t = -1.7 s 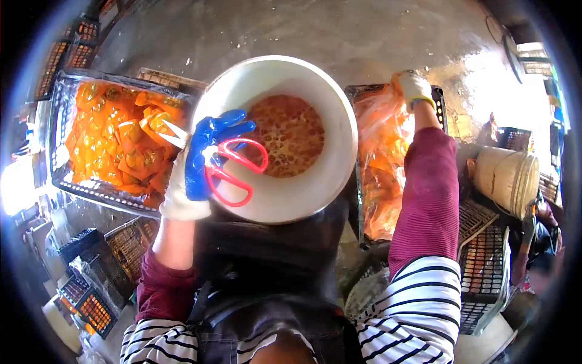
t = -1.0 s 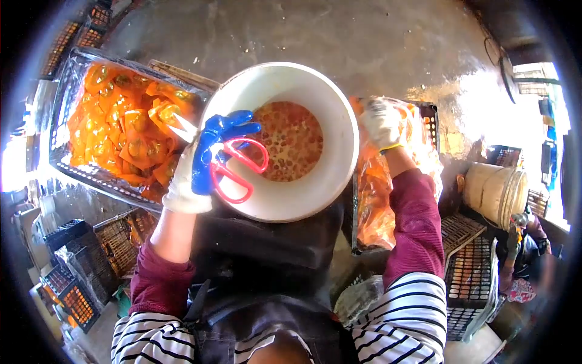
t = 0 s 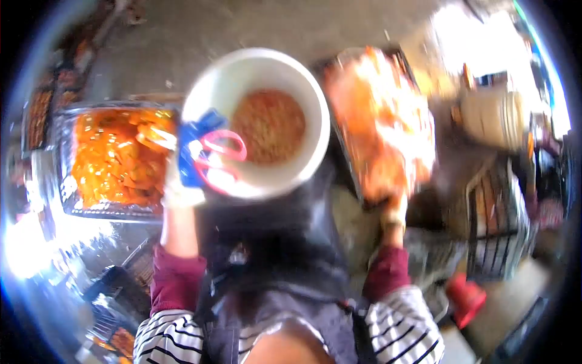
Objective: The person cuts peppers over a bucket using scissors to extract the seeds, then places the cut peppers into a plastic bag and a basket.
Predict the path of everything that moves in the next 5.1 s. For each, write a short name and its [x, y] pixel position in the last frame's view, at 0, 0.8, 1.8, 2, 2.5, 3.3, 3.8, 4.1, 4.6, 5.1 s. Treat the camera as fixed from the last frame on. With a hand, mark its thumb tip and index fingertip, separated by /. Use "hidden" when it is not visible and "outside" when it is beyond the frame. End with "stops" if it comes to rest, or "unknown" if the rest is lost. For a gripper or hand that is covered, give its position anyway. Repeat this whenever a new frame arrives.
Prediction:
red-handled scissors: [202, 153] [182, 115] [169, 199] [160, 232] [167, 235] [144, 229] [142, 233] [130, 236] [139, 251] [154, 236]
black crate with bagged orange scraps: [377, 123] outside outside stops
black crate with clear plastic liner: [429, 257] hidden [417, 274] [415, 272] [412, 238] [392, 188] [385, 190] [387, 185] [389, 145] [362, 149]
left hand: [189, 128]/[212, 116] [187, 101]/[202, 94] [135, 186]/[160, 160] [125, 229]/[142, 198] [134, 235]/[149, 203] [116, 229]/[121, 197] [111, 239]/[117, 206] [100, 238]/[107, 209] [107, 250]/[113, 228] [117, 218]/[130, 220]
right hand: [395, 190]/[390, 186] outside [408, 279]/[405, 281] [391, 270]/[394, 270] [399, 211]/[399, 210] [381, 248]/[380, 251] [349, 266]/[352, 264] [354, 260]/[352, 257] [394, 216]/[386, 210] [278, 237]/[271, 203]

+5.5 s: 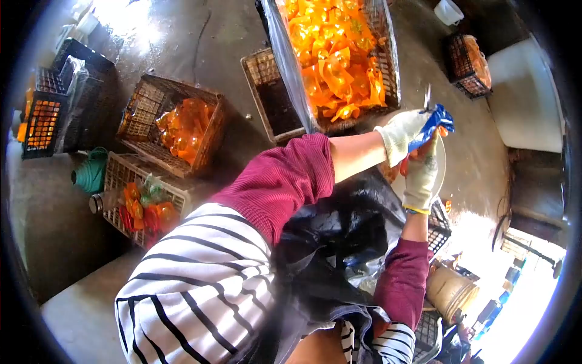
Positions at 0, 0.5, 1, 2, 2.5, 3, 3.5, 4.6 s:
red-handled scissors: [418, 136] [437, 184] [453, 168] [438, 163] [424, 175] [427, 182] [429, 183] [413, 179]
orange pepper packet: hidden hidden hidden hidden [374, 76] [379, 75] [435, 182] [435, 151]
left hand: [442, 116]/[445, 130] outside outside outside [371, 81]/[375, 69] [372, 60]/[375, 58] [426, 178]/[434, 174] [432, 133]/[429, 130]
right hand: [420, 144]/[431, 125] [442, 174]/[436, 168] [453, 164]/[448, 159] [443, 147]/[439, 142] [428, 167]/[421, 161] [425, 174]/[426, 166] [434, 180]/[430, 172] [410, 173]/[407, 165]

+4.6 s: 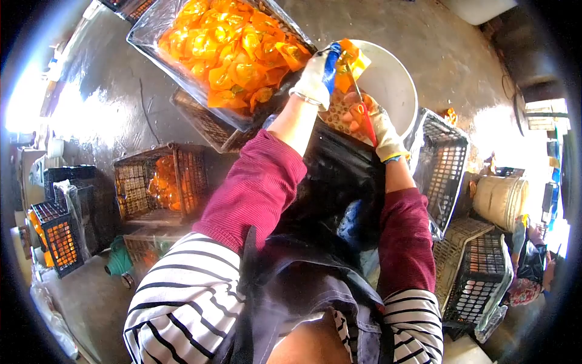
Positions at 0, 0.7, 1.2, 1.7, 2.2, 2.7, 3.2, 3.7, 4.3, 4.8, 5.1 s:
red-handled scissors: [363, 107] [372, 101] [370, 105] [371, 105] [371, 108] [384, 113] [419, 119] [402, 102] [404, 107] [405, 105] [383, 111]
orange pepper packet: [349, 64] [361, 63] [362, 75] [362, 72] [364, 70] [386, 55] [413, 115] [427, 169] stops
orange pepper packet: hidden hidden hidden hidden hidden hidden [293, 58] [285, 42] [360, 85] [346, 55] [335, 38]
left hand: [341, 48]/[346, 49] [352, 67]/[348, 68] [343, 71]/[348, 68] [355, 70]/[352, 68] [353, 70]/[352, 60] [353, 73]/[352, 66] [289, 47]/[276, 38] [279, 39]/[269, 27] [377, 76]/[382, 66] [366, 53]/[360, 49] [359, 36]/[354, 35]
right hand: [353, 104]/[349, 98] [364, 99]/[361, 95] [363, 102]/[360, 100] [364, 97]/[357, 99] [362, 102]/[361, 101] [384, 98]/[382, 93] [436, 104]/[413, 88] [401, 88]/[384, 84] [404, 98]/[393, 88] [405, 97]/[396, 90] [384, 103]/[373, 98]

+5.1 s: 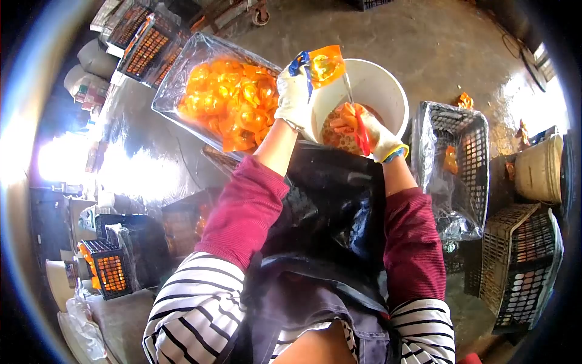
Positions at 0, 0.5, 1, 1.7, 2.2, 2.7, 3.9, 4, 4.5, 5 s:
red-handled scissors: [356, 116] [354, 113] [354, 111] [355, 138] [354, 117] [354, 112] [341, 115] [344, 122] [342, 117] [340, 117]
orange pepper packet: [326, 66] [328, 67] [334, 67] [454, 126] [451, 160] stops
orange pepper packet: hidden hidden hidden hidden hidden hidden [256, 84] [278, 76] [310, 81] [306, 81]
left hand: [306, 60]/[307, 61] [316, 65]/[319, 66] [322, 68]/[328, 70] [428, 74]/[436, 75] [221, 113]/[225, 108] [245, 118]/[237, 108] [258, 88]/[257, 80] [278, 80]/[279, 72] [300, 77]/[310, 71] [297, 79]/[306, 76]
right hand: [352, 109]/[345, 108] [343, 107]/[338, 113] [346, 104]/[340, 112] [348, 123]/[355, 122] [354, 112]/[356, 110] [352, 109]/[347, 110] [334, 113]/[331, 109] [332, 121]/[331, 114] [332, 115]/[328, 112] [332, 114]/[331, 116]

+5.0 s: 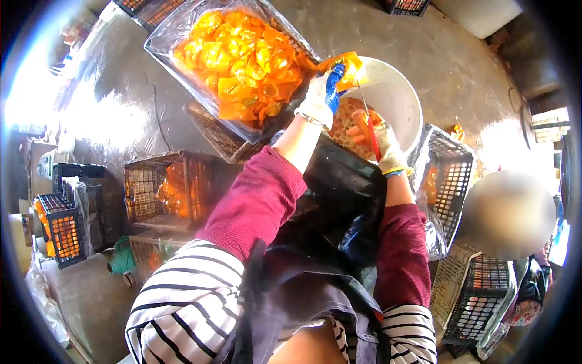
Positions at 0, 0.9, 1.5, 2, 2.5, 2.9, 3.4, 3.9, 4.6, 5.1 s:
red-handled scissors: [368, 120] [377, 128] [449, 176] [440, 197] [440, 199] [447, 196] [447, 200] [440, 205] [443, 165] [389, 118]
orange pepper packet: [346, 71] [355, 91] [451, 123] [439, 165] [435, 170] [444, 163] [431, 163] [429, 187] stops
left hand: [337, 66]/[342, 65] [352, 78]/[358, 74] [449, 123]/[445, 124] [445, 159]/[441, 161] [447, 164]/[441, 164] [455, 169]/[451, 167] [445, 160]/[437, 163] [457, 150]/[456, 146] [279, 82]/[269, 68] [276, 52]/[278, 57]
right hand: [363, 116]/[357, 116] [366, 126]/[362, 121] [445, 169]/[443, 159] [440, 189]/[435, 186] [443, 188]/[434, 191] [452, 184]/[438, 188] [450, 189]/[436, 192] [442, 208]/[443, 208] [447, 152]/[443, 144] [387, 105]/[380, 103]

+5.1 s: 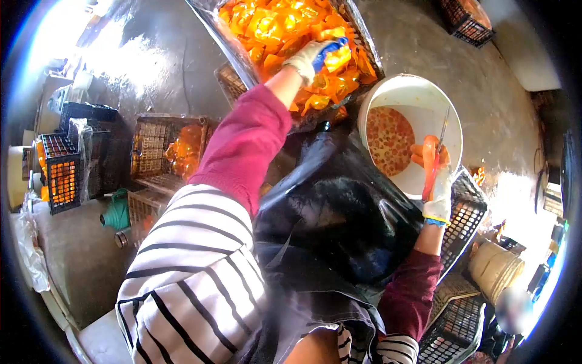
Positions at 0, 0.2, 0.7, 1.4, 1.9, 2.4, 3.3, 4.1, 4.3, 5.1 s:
red-handled scissors: [436, 159] [427, 159] [427, 170] [422, 161] [419, 153] [423, 151] [416, 151] [419, 157] [418, 157] [446, 179]
orange pepper packet: [336, 56] [333, 53] [420, 104] [429, 112] [422, 114] [422, 109] [414, 124] [420, 122] [417, 119] [478, 148]
left hand: [339, 43]/[339, 49] [330, 32]/[331, 34] [421, 83]/[427, 83] [428, 90]/[439, 94] [422, 102]/[421, 100] [413, 112]/[409, 112] [405, 114]/[402, 116] [426, 115]/[419, 115] [418, 114]/[410, 113] [373, 72]/[368, 59]
right hand: [440, 147]/[432, 139] [427, 148]/[422, 142] [421, 155]/[418, 151] [415, 154]/[416, 143] [413, 145]/[411, 145] [417, 145]/[415, 145] [411, 148]/[409, 146] [417, 144]/[408, 143] [417, 145]/[407, 144] [465, 166]/[455, 153]

